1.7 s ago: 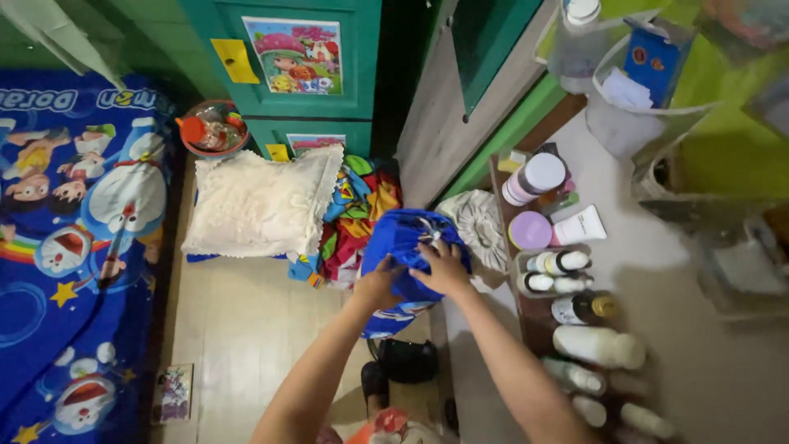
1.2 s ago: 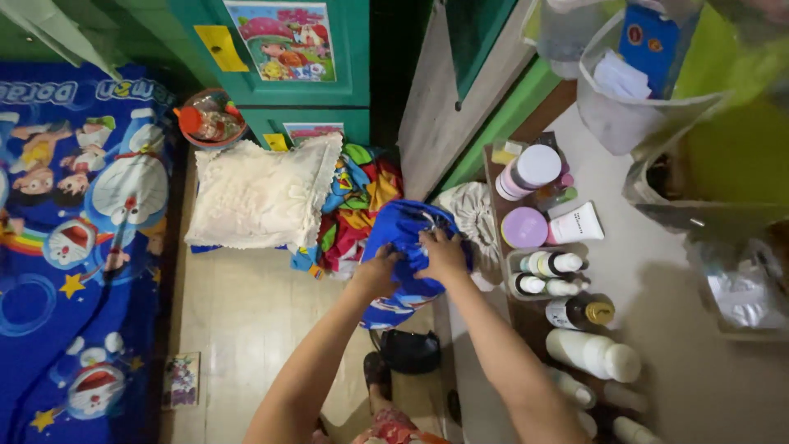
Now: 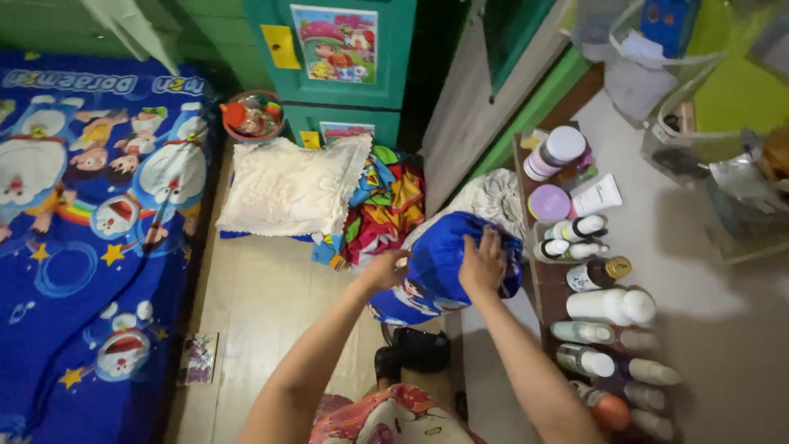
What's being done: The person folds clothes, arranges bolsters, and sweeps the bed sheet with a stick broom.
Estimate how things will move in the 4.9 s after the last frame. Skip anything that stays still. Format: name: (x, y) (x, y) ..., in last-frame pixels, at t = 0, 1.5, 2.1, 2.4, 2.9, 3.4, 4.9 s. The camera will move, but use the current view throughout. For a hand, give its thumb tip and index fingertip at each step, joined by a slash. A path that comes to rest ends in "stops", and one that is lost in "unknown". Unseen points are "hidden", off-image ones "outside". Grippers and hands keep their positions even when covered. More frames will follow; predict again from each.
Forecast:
blue cartoon-print bolster: (441, 269) outside hidden hidden hidden hidden hidden
left hand: (410, 271)/(413, 253) outside outside outside outside outside outside
right hand: (470, 256)/(472, 234) outside outside outside outside outside outside

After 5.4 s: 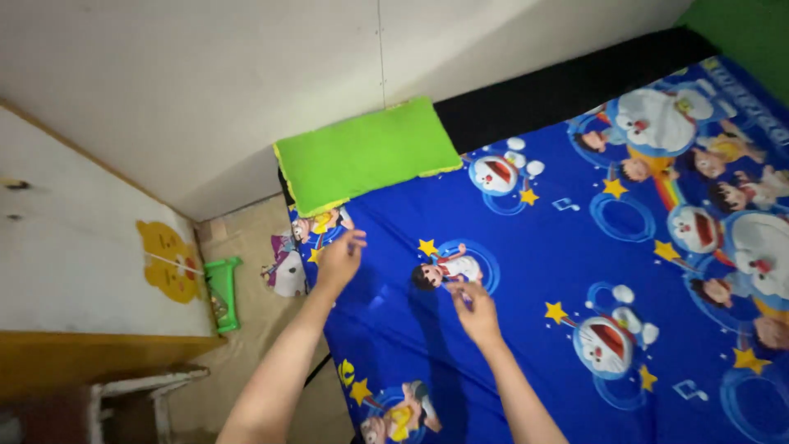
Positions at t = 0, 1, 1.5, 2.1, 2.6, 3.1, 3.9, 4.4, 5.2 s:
green pillow with yellow trim: (367, 154) (367, 154) (372, 161) (386, 200) (460, 273) (579, 400) outside outside outside
left hand: (358, 245)/(362, 232) (322, 214)/(315, 200) (342, 220)/(334, 226) (366, 254)/(359, 262) (436, 335)/(421, 346) (580, 431)/(547, 428) outside outside outside
right hand: (453, 291)/(449, 286) (373, 212)/(369, 209) (357, 210)/(353, 176) (381, 247)/(369, 232) (462, 349)/(451, 318) outside/(588, 439) outside outside unknown

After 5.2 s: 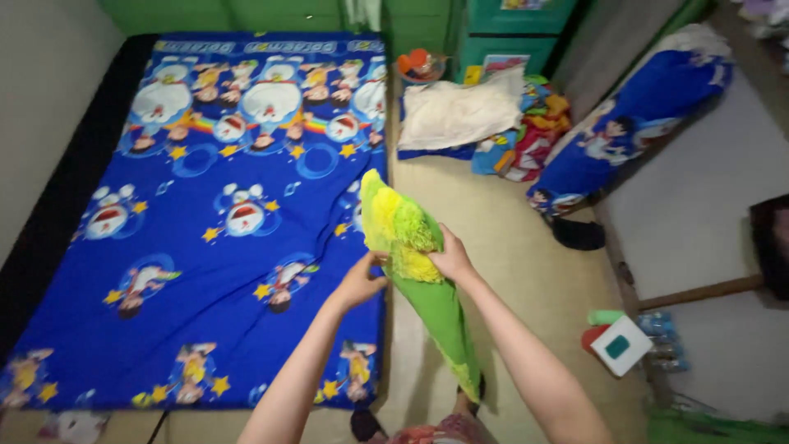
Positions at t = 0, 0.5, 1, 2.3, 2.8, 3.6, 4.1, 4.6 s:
green pillow with yellow trim: (423, 281) (537, 181) (542, 149) (500, 6) (455, 91) stops
left hand: (389, 275)/(385, 257) (556, 223)/(509, 175) (535, 142)/(526, 137) (475, 15)/(478, 19) (436, 33)/(432, 43) outside outside outside
right hand: (423, 251)/(426, 224) (539, 181)/(538, 163) (596, 140)/(585, 136) (540, 10)/outside (530, 15)/(523, 2) outside outside outside

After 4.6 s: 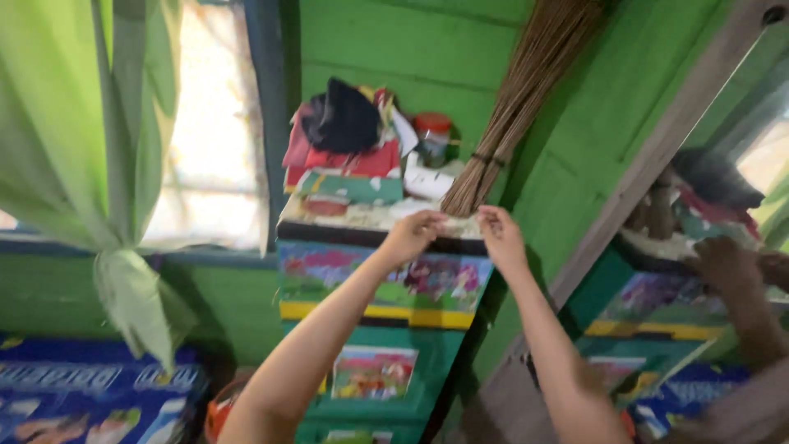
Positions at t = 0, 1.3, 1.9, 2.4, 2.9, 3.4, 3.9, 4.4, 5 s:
brown stick broom: (533, 80) (580, 20) (371, 135) (191, 270) outside outside outside outside outside
left hand: (439, 223)/(445, 217) (471, 232)/(456, 196) (368, 339)/(357, 291) outside/(224, 429) outside outside outside outside outside
right hand: (479, 218)/(479, 210) (489, 166)/(510, 150) (361, 289)/(374, 253) (224, 395)/(223, 348) outside outside outside outside outside

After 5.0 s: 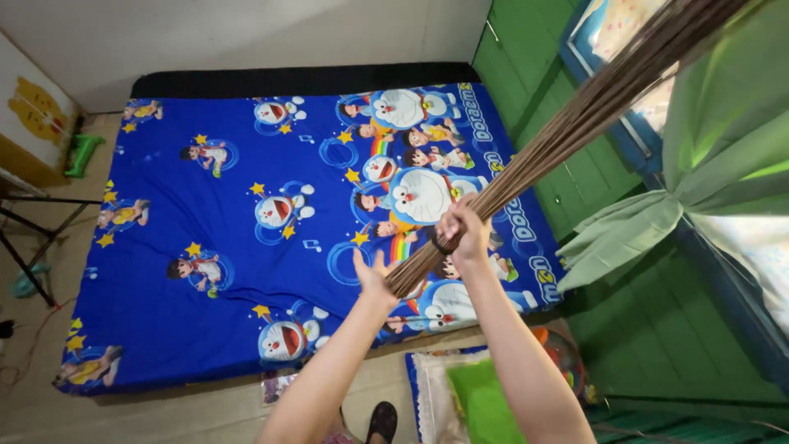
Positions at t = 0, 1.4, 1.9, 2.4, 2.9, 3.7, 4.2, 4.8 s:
brown stick broom: (573, 123) (485, 97) (489, 91) (449, 103) (410, 90) (437, 91) (433, 99) (404, 102)
left hand: (355, 246)/(388, 245) (313, 179)/(320, 178) (350, 144)/(351, 140) (352, 128)/(352, 121) (317, 112)/(316, 99) (367, 112)/(365, 109) (389, 121)/(386, 118) (402, 128)/(396, 121)
right hand: (458, 207)/(463, 211) (425, 188)/(429, 190) (457, 175)/(461, 176) (427, 163)/(431, 163) (396, 131)/(402, 134) (435, 112)/(439, 117) (433, 113)/(435, 119) (409, 112)/(412, 115)

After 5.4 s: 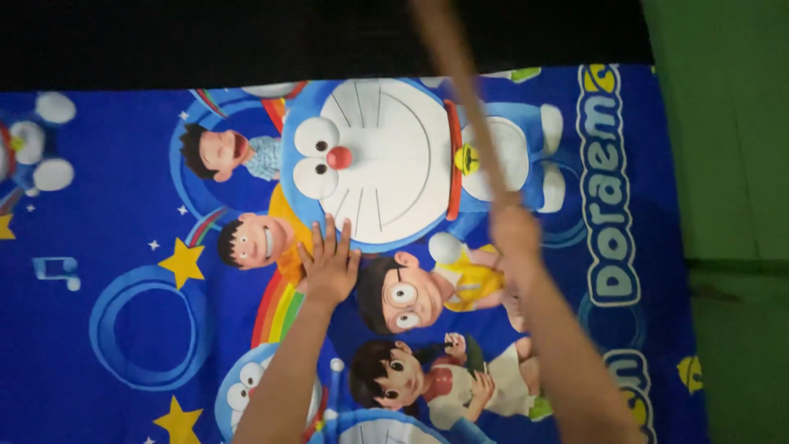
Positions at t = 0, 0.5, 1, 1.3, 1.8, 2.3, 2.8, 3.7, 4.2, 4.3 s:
brown stick broom: (483, 142) (565, 180) (317, 189) (311, 186) (301, 183) (396, 176) (613, 214) (305, 209) (223, 247) (239, 241)
left hand: (357, 252)/(347, 221) (355, 255)/(345, 224) (353, 263)/(340, 226) (353, 264)/(341, 228) (352, 267)/(340, 233) (351, 263)/(336, 229) (350, 271)/(335, 236) (351, 331)/(359, 315) (316, 351)/(313, 335) (336, 357)/(328, 339)
right hand: (497, 203)/(510, 203) (528, 221)/(543, 221) (363, 253)/(367, 217) (365, 251)/(374, 220) (358, 253)/(376, 233) (423, 245)/(443, 235) (587, 280)/(614, 284) (327, 272)/(351, 233) (240, 296)/(251, 258) (269, 290)/(279, 248)

